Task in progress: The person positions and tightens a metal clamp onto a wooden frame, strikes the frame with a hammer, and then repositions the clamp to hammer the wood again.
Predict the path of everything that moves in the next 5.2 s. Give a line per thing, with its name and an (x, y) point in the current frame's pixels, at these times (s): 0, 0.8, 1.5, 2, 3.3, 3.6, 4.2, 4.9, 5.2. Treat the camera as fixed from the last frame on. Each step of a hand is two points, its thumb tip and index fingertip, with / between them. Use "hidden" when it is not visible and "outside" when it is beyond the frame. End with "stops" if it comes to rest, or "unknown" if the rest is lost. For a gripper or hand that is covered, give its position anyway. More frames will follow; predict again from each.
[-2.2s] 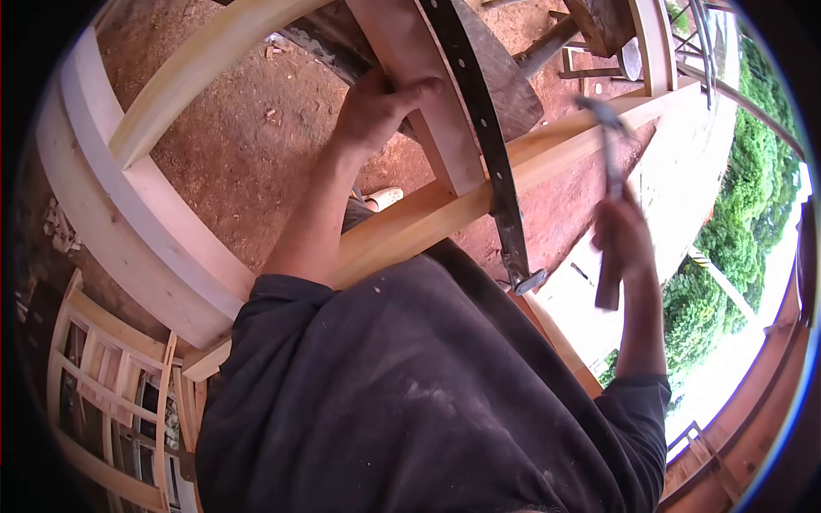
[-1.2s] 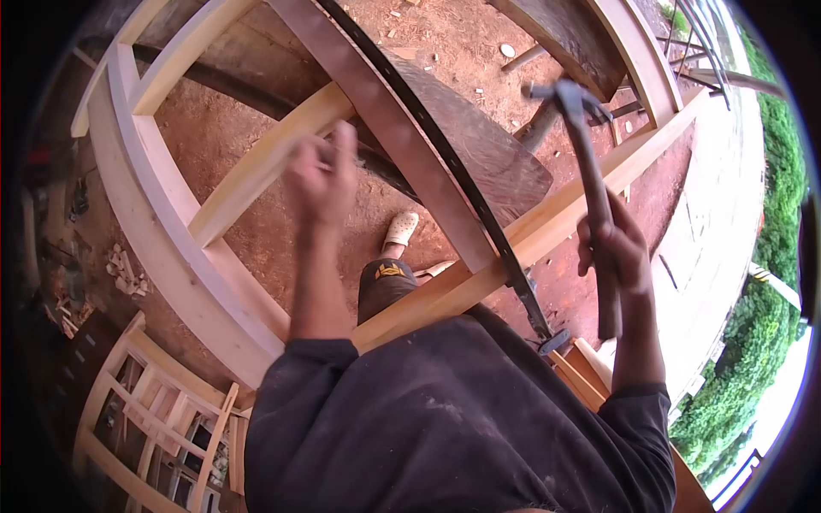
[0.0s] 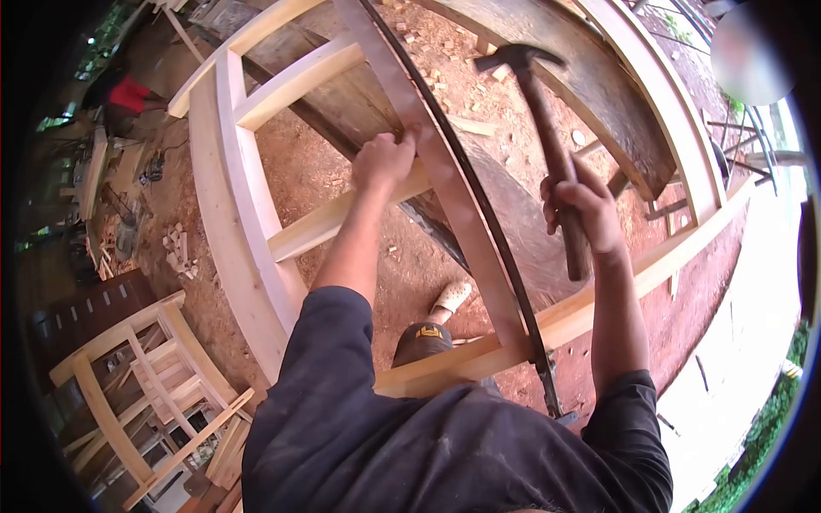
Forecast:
claw hammer with wooden handle: (550, 141) (407, 17) (398, 15) (429, 19) (598, 130) (618, 314) (628, 240) (604, 215) (604, 215)
left hand: (417, 121)/(396, 145) (417, 120)/(399, 157) (415, 125)/(403, 160) (413, 123)/(402, 157) (408, 123)/(393, 139) (406, 122)/(389, 135) (412, 120)/(392, 131) (409, 119)/(382, 128) (479, 303)/(467, 313)
right hand: (558, 177)/(554, 174) (408, 25)/(405, 38) (407, 24)/(408, 33) (435, 32)/(436, 41) (603, 236)/(599, 214) (599, 368)/(608, 350) (608, 253)/(606, 257) (635, 293)/(636, 276) (586, 401)/(572, 393)

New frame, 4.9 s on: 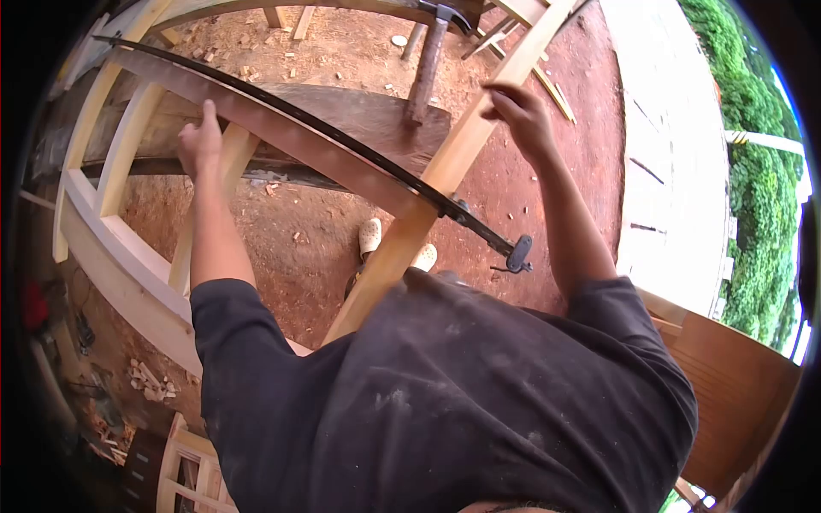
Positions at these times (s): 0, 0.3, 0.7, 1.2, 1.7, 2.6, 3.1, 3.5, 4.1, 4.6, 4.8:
long black metal bar clamp: (314, 126) (314, 126) (318, 141) (300, 130) (304, 134) (297, 125) (300, 112) (299, 114) (324, 143) stops
left hand: (211, 103)/(199, 127) (333, 185)/(332, 202) (498, 274)/(495, 261) (508, 268)/(498, 266) (527, 238)/(515, 246) (538, 238)/(521, 233) (529, 249)/(520, 244) (530, 251)/(521, 247) (535, 251)/(530, 246) (535, 240)/(521, 239) (547, 231)/(527, 229)
right hand: (493, 94)/(486, 84) (538, 229)/(520, 232) (526, 256)/(519, 254) (507, 270)/(497, 258) (498, 256)/(494, 253) (521, 264)/(506, 257) (526, 263)/(514, 249) (522, 260)/(516, 253) (514, 273)/(506, 274) (538, 267)/(514, 267) (535, 266)/(515, 266)

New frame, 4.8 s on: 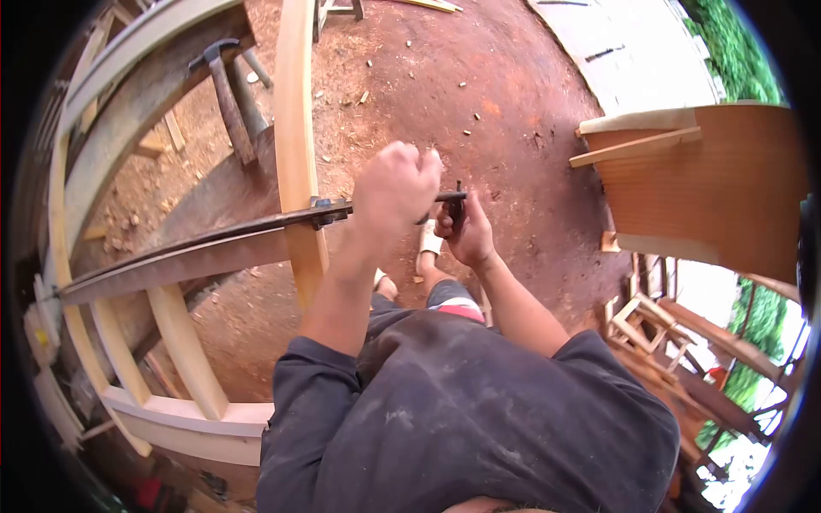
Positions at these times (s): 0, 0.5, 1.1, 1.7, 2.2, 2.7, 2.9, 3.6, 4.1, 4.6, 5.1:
long black metal bar clamp: (231, 232) (207, 238) (146, 259) (148, 261) (115, 282) (89, 290) (104, 278) (289, 244) (184, 263) (198, 254) (198, 254)
left hand: (432, 152)/(414, 166) (474, 176)/(448, 170) (470, 179)/(448, 169) (466, 178)/(447, 170) (494, 170)/(459, 164) (493, 163)/(469, 165) (493, 166)/(472, 167) (498, 185)/(478, 186) (508, 168)/(484, 165) (295, 367)/(311, 376) (264, 439)/(283, 438)
right hand: (474, 186)/(449, 203) (441, 199)/(435, 211) (442, 197)/(428, 208) (450, 189)/(435, 206) (456, 188)/(433, 215) (440, 188)/(422, 215) (443, 186)/(427, 216) (440, 202)/(418, 224) (450, 236)/(436, 228) (386, 62)/(365, 48) (215, 149)/(229, 133)

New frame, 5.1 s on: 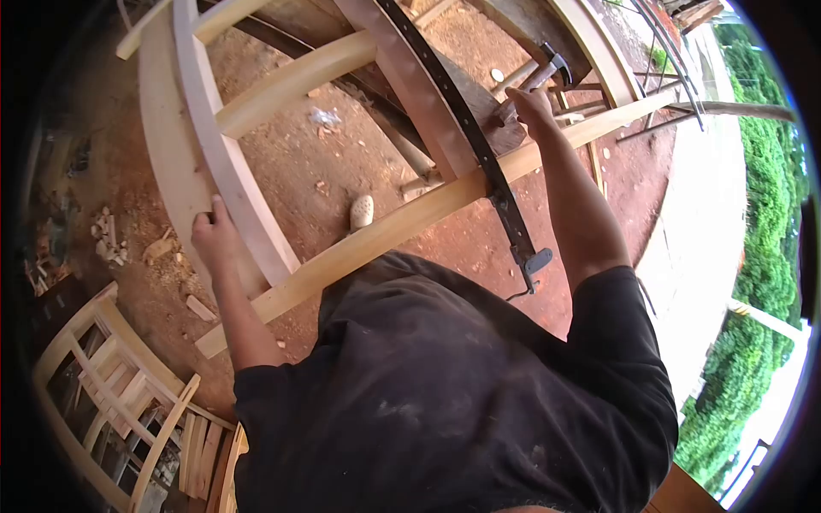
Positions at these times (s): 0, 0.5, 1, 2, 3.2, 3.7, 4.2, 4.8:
claw hammer with wooden handle: (532, 82) (578, 97) (543, 187) (516, 103) outside outside outside outside
left hand: (220, 193)/(222, 215) (216, 129)/(203, 157) (211, 118)/(196, 148) (309, 41)/(284, 57) (368, 11)/(343, 39) stops
right hand: (505, 89)/(513, 96) (563, 118)/(565, 115) (560, 196)/(558, 200) (522, 110)/(513, 113) outside outside outside outside

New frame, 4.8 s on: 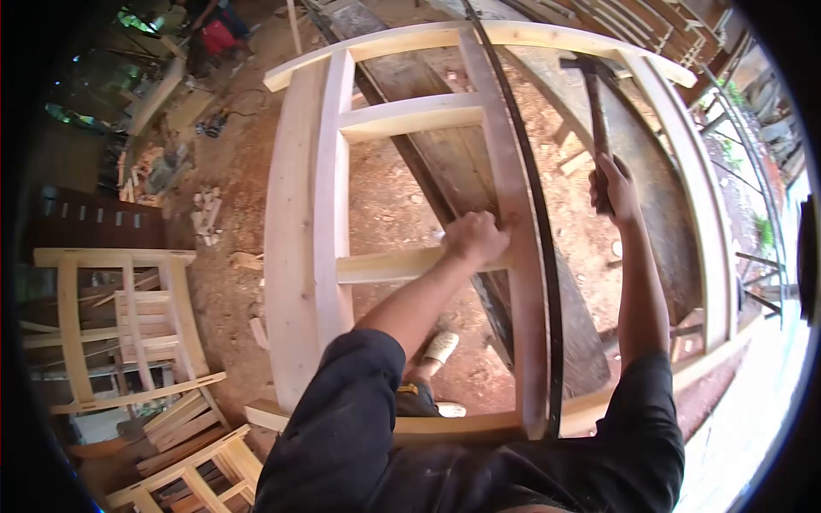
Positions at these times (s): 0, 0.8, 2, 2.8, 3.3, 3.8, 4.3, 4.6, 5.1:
claw hammer with wooden handle: (598, 122) outside outside (401, 510) outside outside outside outside outside
left hand: (519, 216)/(487, 229) (509, 483)/(519, 484) outside outside (467, 502)/(461, 501) outside/(470, 510) (461, 434)/(450, 440) (434, 405)/(426, 409) (456, 460)/(451, 457)
right hand: (602, 151)/(598, 163) outside outside outside outside outside outside outside outside

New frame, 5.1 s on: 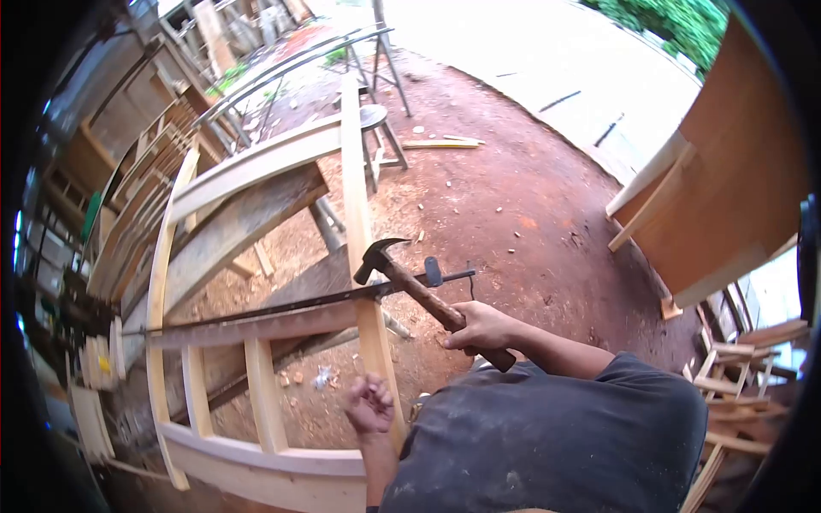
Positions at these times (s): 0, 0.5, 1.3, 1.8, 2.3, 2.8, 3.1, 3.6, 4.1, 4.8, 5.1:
claw hammer with wooden handle: (427, 299) (481, 224) (364, 145) (283, 197) (193, 242) (179, 314) (182, 275) (185, 285) (182, 308) (209, 284) (230, 249)
left hand: (362, 378)/(362, 382) (486, 266)/(489, 258) (367, 218)/(375, 223) (287, 325)/(293, 328) (233, 342)/(241, 357) (240, 349)/(250, 360) (242, 354)/(252, 363) (240, 352)/(248, 358) (239, 348)/(248, 355) (231, 340)/(241, 348) (226, 338)/(237, 348)
right hand: (446, 340)/(454, 329) (499, 266)/(493, 256) (390, 157)/(386, 159) (303, 193)/(312, 194) (210, 245)/(212, 247) (185, 320)/(190, 322) (182, 287)/(185, 291) (187, 295)/(190, 297) (189, 316)/(193, 319) (227, 284)/(232, 284) (236, 255)/(244, 254)

